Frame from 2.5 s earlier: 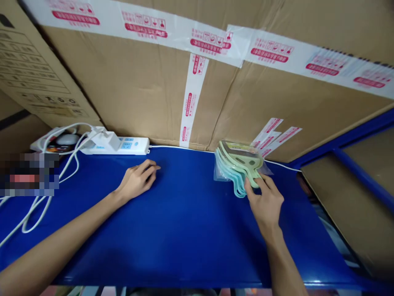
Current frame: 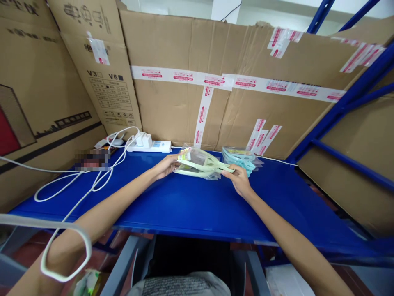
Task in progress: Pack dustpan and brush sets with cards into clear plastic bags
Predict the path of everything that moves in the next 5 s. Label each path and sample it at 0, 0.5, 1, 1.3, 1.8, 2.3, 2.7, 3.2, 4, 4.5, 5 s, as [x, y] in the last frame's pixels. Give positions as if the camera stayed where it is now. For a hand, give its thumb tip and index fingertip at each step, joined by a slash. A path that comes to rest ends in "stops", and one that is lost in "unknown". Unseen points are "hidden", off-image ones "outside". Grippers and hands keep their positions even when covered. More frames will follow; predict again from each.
green hand brush: [202, 160] [205, 160] [205, 160] [207, 162] [205, 162] [204, 166] [200, 168] [202, 163] stops
green dustpan: [198, 165] [200, 166] [198, 168] [200, 168] [198, 169] [197, 172] [193, 174] hidden hidden hidden [194, 176]
green dustpan: [197, 173] [198, 173] [197, 177] [198, 177] [197, 179] [194, 182] hidden hidden hidden hidden hidden
yellow-green label cards: [184, 155] [186, 153] [187, 155] [190, 157] [183, 157] [178, 158] [174, 148] [197, 184] [208, 172] [210, 171] [252, 205]
clear plastic bags: [198, 164] [201, 163] [200, 165] [202, 166] [200, 167] [200, 170] [194, 171] [197, 165] stops
left hand: [185, 157]/[185, 157] [185, 154]/[185, 159] [187, 157]/[179, 165] [186, 157]/[184, 166] [183, 164]/[181, 167] [181, 162]/[178, 160] [177, 152]/[173, 138] [200, 187]/[204, 172] [199, 177]/[202, 168] [198, 174]/[200, 167] [189, 162]/[191, 160]
right hand: [221, 172]/[230, 176] [223, 171]/[231, 175] [221, 173]/[229, 176] [222, 173]/[230, 176] [222, 173]/[230, 175] [221, 175]/[229, 175] [214, 178]/[220, 177] [214, 177]/[213, 164] [219, 173]/[220, 169] [223, 170]/[221, 164] [249, 187]/[246, 189]

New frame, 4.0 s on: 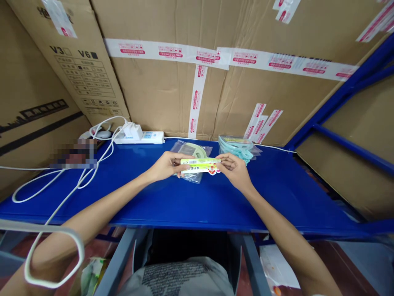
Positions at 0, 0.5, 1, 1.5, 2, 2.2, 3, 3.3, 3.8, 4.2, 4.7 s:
green hand brush: [195, 151] [195, 151] [195, 151] [195, 151] [195, 151] [184, 158] [197, 160] [161, 127] [151, 127] [155, 133] [188, 171]
green hand brush: hidden hidden hidden hidden hidden hidden hidden [190, 161] [188, 162] [210, 153] [209, 149]
green dustpan: hidden hidden [188, 168] [188, 168] [188, 168] [185, 166] [192, 168] [159, 133] [146, 134] [148, 140] [188, 180]
green dustpan: hidden hidden hidden hidden hidden hidden hidden [186, 168] [185, 169] [206, 161] [205, 156]
yellow-green label cards: [200, 165] [202, 164] [248, 197] [251, 195] [254, 199] stops
clear plastic bags: [190, 156] [190, 156] [190, 156] [190, 156] [181, 165] [180, 163] [201, 170] [197, 158] [179, 165] [202, 159] [209, 156]
left hand: [193, 169]/[197, 159] [192, 166]/[194, 159] [182, 153]/[185, 150] [184, 156]/[186, 154] [174, 151]/[178, 149] [172, 153]/[174, 151] [182, 152]/[178, 154] [150, 129]/[147, 132] [143, 129]/[140, 131] [148, 132]/[144, 134] [177, 150]/[176, 149]
right hand: [214, 164]/[216, 160] [219, 160]/[217, 154] [246, 177]/[243, 179] [245, 177]/[237, 171] [227, 162]/[228, 161] [211, 160]/[213, 160] [216, 153]/[217, 162] [225, 146]/[224, 154] [203, 156]/[206, 156] [224, 145]/[222, 143] [226, 142]/[224, 137]

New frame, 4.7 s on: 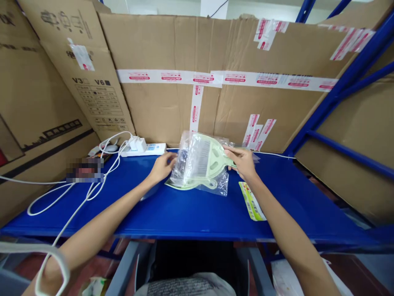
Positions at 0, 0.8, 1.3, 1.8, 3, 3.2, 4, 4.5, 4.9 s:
green hand brush: [207, 158] [184, 159] [188, 172] [193, 175] stops
green dustpan: [204, 165] [182, 167] [185, 178] [191, 183] stops
clear plastic bags: [205, 164] [227, 148] [234, 143] [209, 161] [189, 155] [188, 156] [152, 168] [135, 174] [134, 171]
left hand: [178, 160]/[177, 159] [172, 155]/[170, 158] [178, 169]/[176, 168] [184, 165]/[183, 165] [181, 155]/[177, 158] [178, 153]/[173, 156] unknown
right hand: [223, 151]/[221, 147] [250, 141]/[250, 140] [253, 141]/[267, 129] [230, 146]/[240, 131] [205, 169]/[202, 152] [203, 173]/[201, 150] [211, 163]/[206, 158] [201, 183]/[199, 175] [207, 181]/[206, 179]

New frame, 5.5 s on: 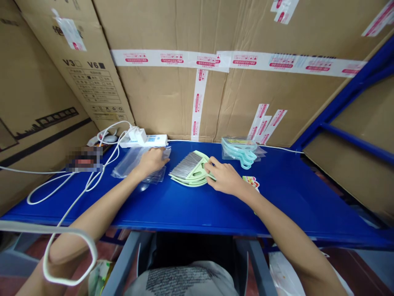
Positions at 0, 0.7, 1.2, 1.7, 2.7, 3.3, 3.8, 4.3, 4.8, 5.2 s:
green hand brush: [192, 167] [192, 167] [191, 167] [192, 166] [191, 167] [191, 166] [194, 166] [192, 166] [189, 146] [191, 167]
green dustpan: [191, 177] [191, 176] [189, 176] [190, 176] [190, 177] [190, 176] [192, 175] [190, 174] [187, 151] [186, 147]
clear plastic bags: [139, 164] [132, 163] [135, 164] [136, 164] [132, 162] [135, 162] [130, 162] stops
left hand: [167, 159]/[164, 151] [156, 158]/[159, 149] [134, 180]/[153, 165] [130, 179]/[149, 170] [121, 154]/[123, 153] [134, 150]/[130, 147] [153, 161]/[154, 149] [158, 150]/[155, 144] [156, 145]/[159, 144] [156, 146]/[160, 146]
right hand: [208, 175]/[208, 173] [208, 175]/[208, 173] [208, 176]/[208, 173] [208, 176]/[207, 173] [209, 175]/[208, 173] [208, 175]/[207, 173] [207, 177]/[206, 175] [202, 176]/[199, 173] [197, 156]/[196, 153] [206, 185]/[205, 182]

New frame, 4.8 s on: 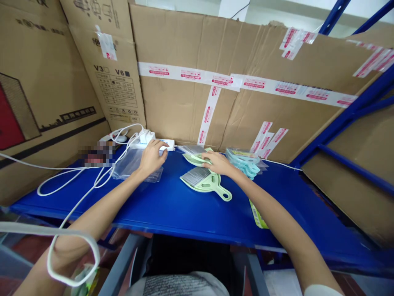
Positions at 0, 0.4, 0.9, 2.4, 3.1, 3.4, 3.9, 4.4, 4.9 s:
green hand brush: [202, 179] [199, 182] [208, 175] [215, 152] [215, 156] stops
green hand brush: [197, 154] [198, 174] [207, 169] [215, 148] [216, 153] stops
green dustpan: [199, 186] [197, 186] [204, 179] [190, 155] [192, 148] [192, 150] stops
green dustpan: [196, 159] [197, 155] [197, 155] [187, 158] [191, 153] [191, 154] stops
left hand: [166, 149]/[169, 149] [166, 151]/[169, 151] [168, 152]/[172, 153] [204, 169]/[196, 160] [192, 165]/[193, 164] [189, 165]/[192, 163] [190, 168]/[192, 157] [191, 169]/[191, 156] [189, 168]/[190, 161]
right hand: [203, 164]/[203, 161] [211, 193]/[209, 190] [220, 190]/[220, 189] [213, 159]/[213, 158] [214, 165]/[214, 162] [213, 166]/[212, 158] [212, 166]/[210, 158] stops

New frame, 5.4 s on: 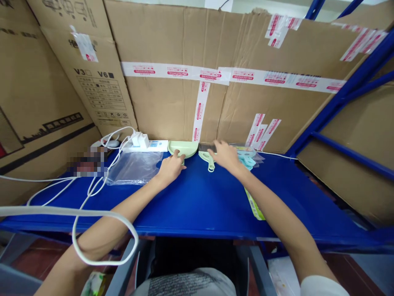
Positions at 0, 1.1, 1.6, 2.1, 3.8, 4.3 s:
bagged blue dustpan sets: [246, 158] [238, 155] [240, 155] [236, 157] hidden [218, 151]
left hand: [184, 166]/[184, 158] [182, 152]/[181, 153] [182, 153]/[183, 155] [182, 154]/[183, 155] [188, 150]/[189, 147] [186, 152]/[191, 145]
right hand: [210, 150]/[214, 145] [243, 159]/[251, 152] [239, 162]/[247, 163] [244, 158]/[248, 160] unknown

